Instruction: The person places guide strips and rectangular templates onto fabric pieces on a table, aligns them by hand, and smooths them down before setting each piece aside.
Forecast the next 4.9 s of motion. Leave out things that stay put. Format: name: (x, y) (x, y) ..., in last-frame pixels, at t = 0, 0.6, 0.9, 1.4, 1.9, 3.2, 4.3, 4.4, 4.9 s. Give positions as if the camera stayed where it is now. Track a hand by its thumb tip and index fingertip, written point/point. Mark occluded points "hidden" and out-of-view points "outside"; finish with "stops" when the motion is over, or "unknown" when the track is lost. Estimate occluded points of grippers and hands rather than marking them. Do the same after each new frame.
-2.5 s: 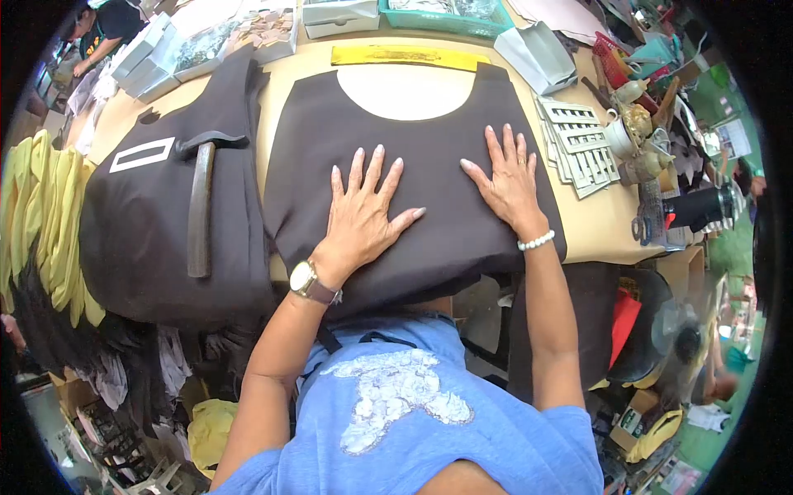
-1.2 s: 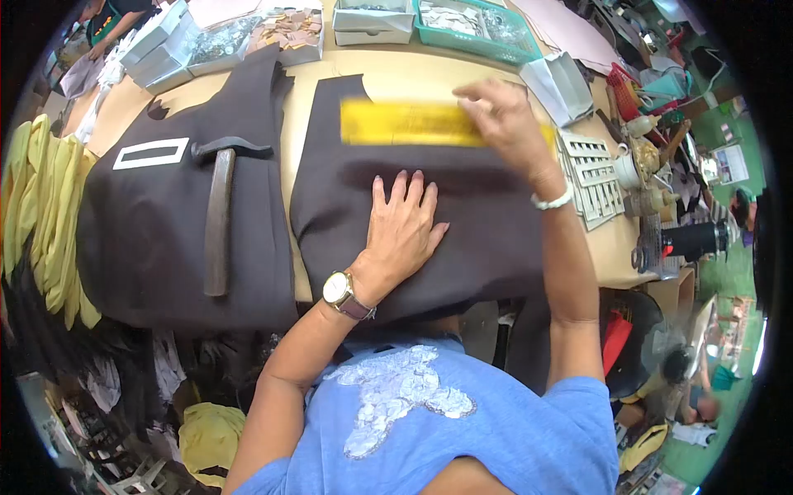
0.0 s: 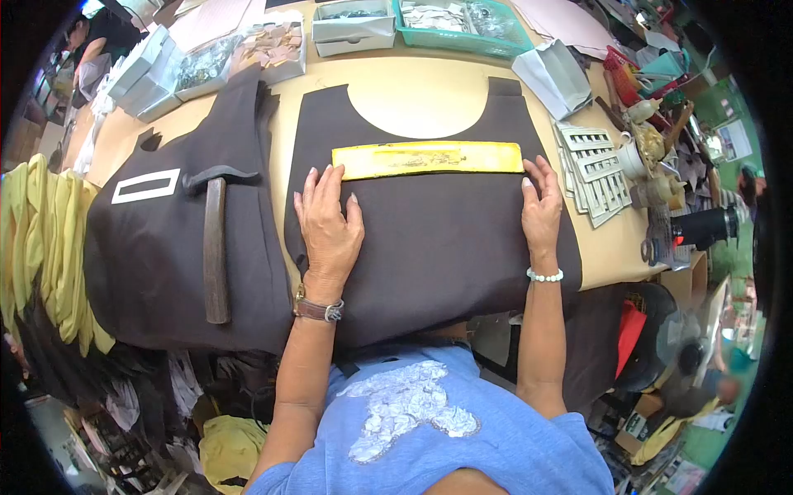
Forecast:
left hand: (349, 199)/(336, 167) (348, 197)/(342, 169) (349, 196)/(345, 172) (347, 196)/(346, 171) (349, 197)/(347, 169) (349, 196)/(345, 174) (378, 195)/(370, 170) (384, 191)/(370, 167) (412, 170)/(393, 174)
right hand: (528, 180)/(539, 159) (527, 181)/(530, 164) (523, 181)/(522, 167) (517, 182)/(518, 169) (517, 183)/(518, 168) (514, 183)/(516, 166) (505, 178)/(513, 163) (493, 178)/(502, 158) (564, 178)/(564, 170)

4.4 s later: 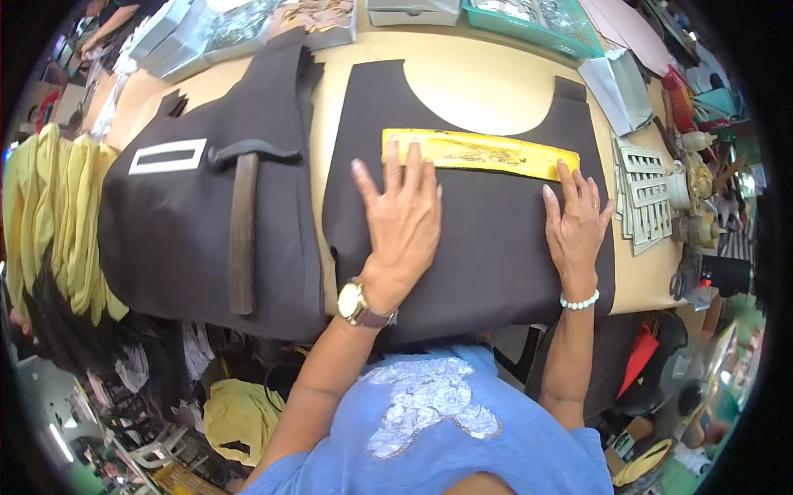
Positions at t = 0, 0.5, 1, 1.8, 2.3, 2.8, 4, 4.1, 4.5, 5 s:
white rectangular slotted template: hidden hidden hidden (619, 146) (489, 195) stops
left hand: (437, 188)/(425, 160) (471, 169)/(449, 170) (438, 162)/(448, 155) (434, 157)/(453, 149) (429, 155)/(445, 146) (424, 175)/(441, 146) (428, 177)/(442, 145) (429, 180)/(444, 147) (429, 179)/(444, 145) (428, 172)/(436, 168)
right hand: (550, 190)/(562, 170) (618, 202)/(620, 193) (634, 183)/(650, 194) (627, 202)/(640, 175) (536, 190)/(547, 160) (538, 184)/(551, 156) (549, 200)/(570, 177) (548, 200)/(570, 177) (551, 200)/(570, 179) (562, 209)/(550, 198)

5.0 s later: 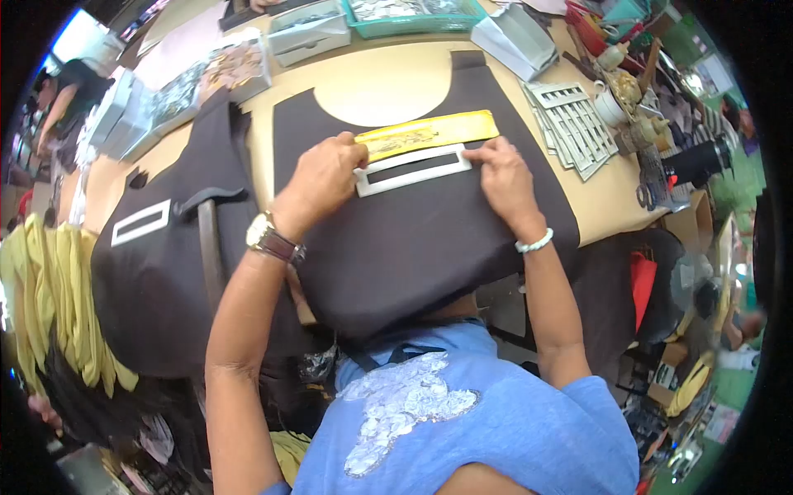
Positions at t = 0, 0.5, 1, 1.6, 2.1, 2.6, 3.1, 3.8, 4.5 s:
yellow guide strip: (406, 136) (406, 136) (406, 136) (406, 136) (406, 136) (398, 128) (378, 52) stops
dark brown fabric panel: (419, 214) (419, 214) (419, 214) (419, 214) (419, 214) (419, 214) (413, 203) (202, 456) (181, 338)
white rectangular slotted template: (413, 168) (418, 163) (416, 164) (418, 164) (143, 215) stops
left hand: (351, 171)/(358, 165) (348, 204)/(360, 180) (340, 206)/(360, 185) (337, 209)/(366, 188) (347, 220)/(351, 199) (303, 189)/(273, 156) (309, 200)/(291, 178) unknown
right hand: (486, 162)/(472, 157) (376, 194)/(360, 161) (475, 164)/(463, 137) (404, 207)/(391, 181) (507, 178)/(497, 156) (416, 138)/(403, 117) (464, 95)/(484, 85) unknown

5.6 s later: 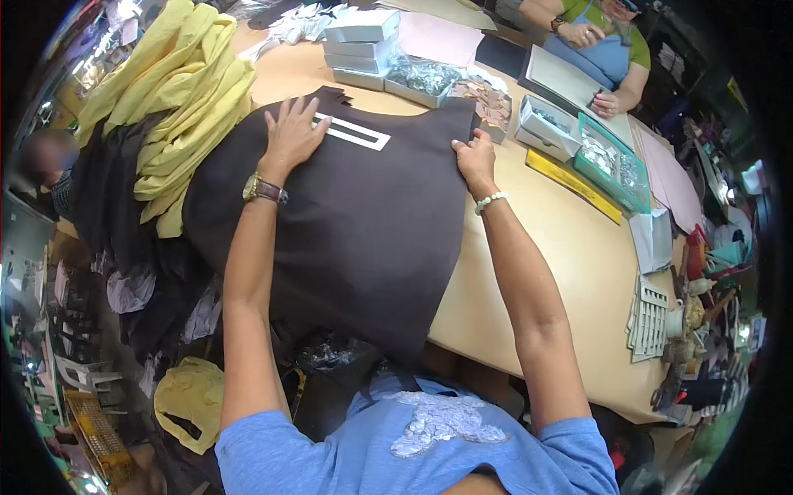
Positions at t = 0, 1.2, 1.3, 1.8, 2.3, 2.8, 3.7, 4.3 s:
dark brown fabric panel: (608, 414) (608, 414) (608, 414) (608, 414) (608, 414) (608, 414) (658, 441) (590, 322)
wooden-handled hammer: hidden (520, 200) (517, 193) (393, 217) (401, 217) stops
left hand: (333, 122)/(317, 100) (388, 157)/(359, 129) (386, 157)/(359, 129) (367, 137)/(361, 122) (349, 134)/(351, 122) (350, 132)/(347, 122) (437, 154)/(437, 116) (555, 301)/(551, 284)
right hand: (453, 141)/(475, 131) (558, 183)/(556, 162) (554, 169)/(551, 141) (442, 187)/(435, 164) (577, 376)/(600, 371) (590, 406)/(596, 404) (680, 437)/(670, 439) (594, 312)/(605, 299)

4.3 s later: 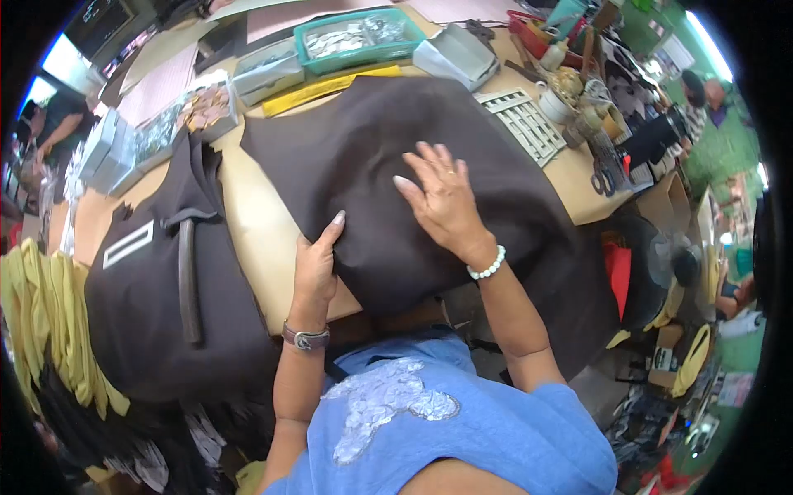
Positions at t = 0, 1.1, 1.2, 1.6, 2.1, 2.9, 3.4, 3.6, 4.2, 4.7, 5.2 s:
yellow guide strip: (328, 87) (328, 87) (332, 87) (338, 85) (322, 109) (367, 183) (360, 177) stops
dark brown fabric panel: (415, 192) (365, 228) stops
left hand: (340, 214)/(335, 199) (404, 272)/(376, 229) (404, 272)/(375, 230) unknown
right hand: (400, 183)/(411, 158) (373, 101)/(370, 87) (349, 90)/(345, 78) (333, 87)/(332, 71) (329, 79)/(327, 78) (455, 163)/(460, 144) (458, 162)/(461, 142) (457, 164)/(459, 142) (457, 163)/(461, 142) (447, 168)/(443, 158) (447, 169)/(443, 157)

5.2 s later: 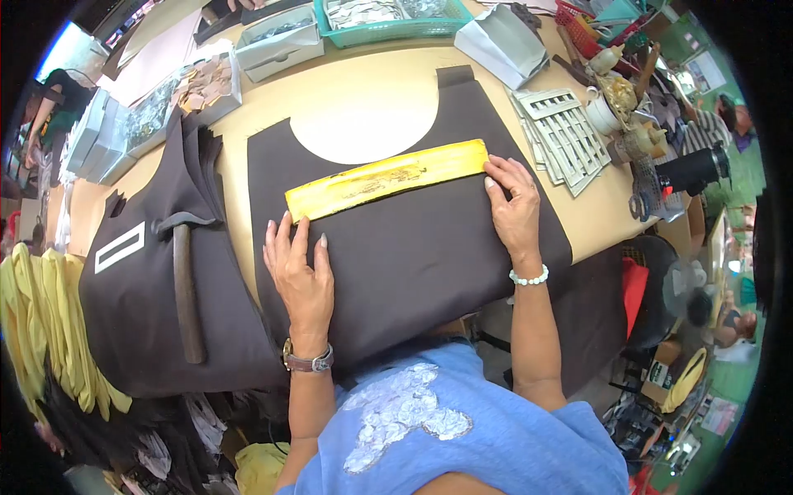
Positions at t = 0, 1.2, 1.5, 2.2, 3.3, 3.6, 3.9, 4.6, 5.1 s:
white rectangular slotted template: hidden hidden hidden hidden hidden (545, 98) (579, 72) (405, 211) (397, 213)
left hand: (319, 242)/(302, 215) (318, 242)/(301, 219) (317, 243)/(304, 220) (330, 235)/(327, 199) (325, 204)/(335, 193) (325, 204)/(335, 193) (322, 200)/(332, 191) (322, 204)/(335, 192) (332, 222)/(333, 190)
right hand: (490, 181)/(487, 165) (481, 182)/(480, 165) (482, 184)/(479, 166) (467, 181)/(476, 157) (532, 111)/(541, 99) (543, 108)/(540, 94) (590, 81)/(589, 76) (455, 196)/(466, 164) (452, 195)/(465, 164)

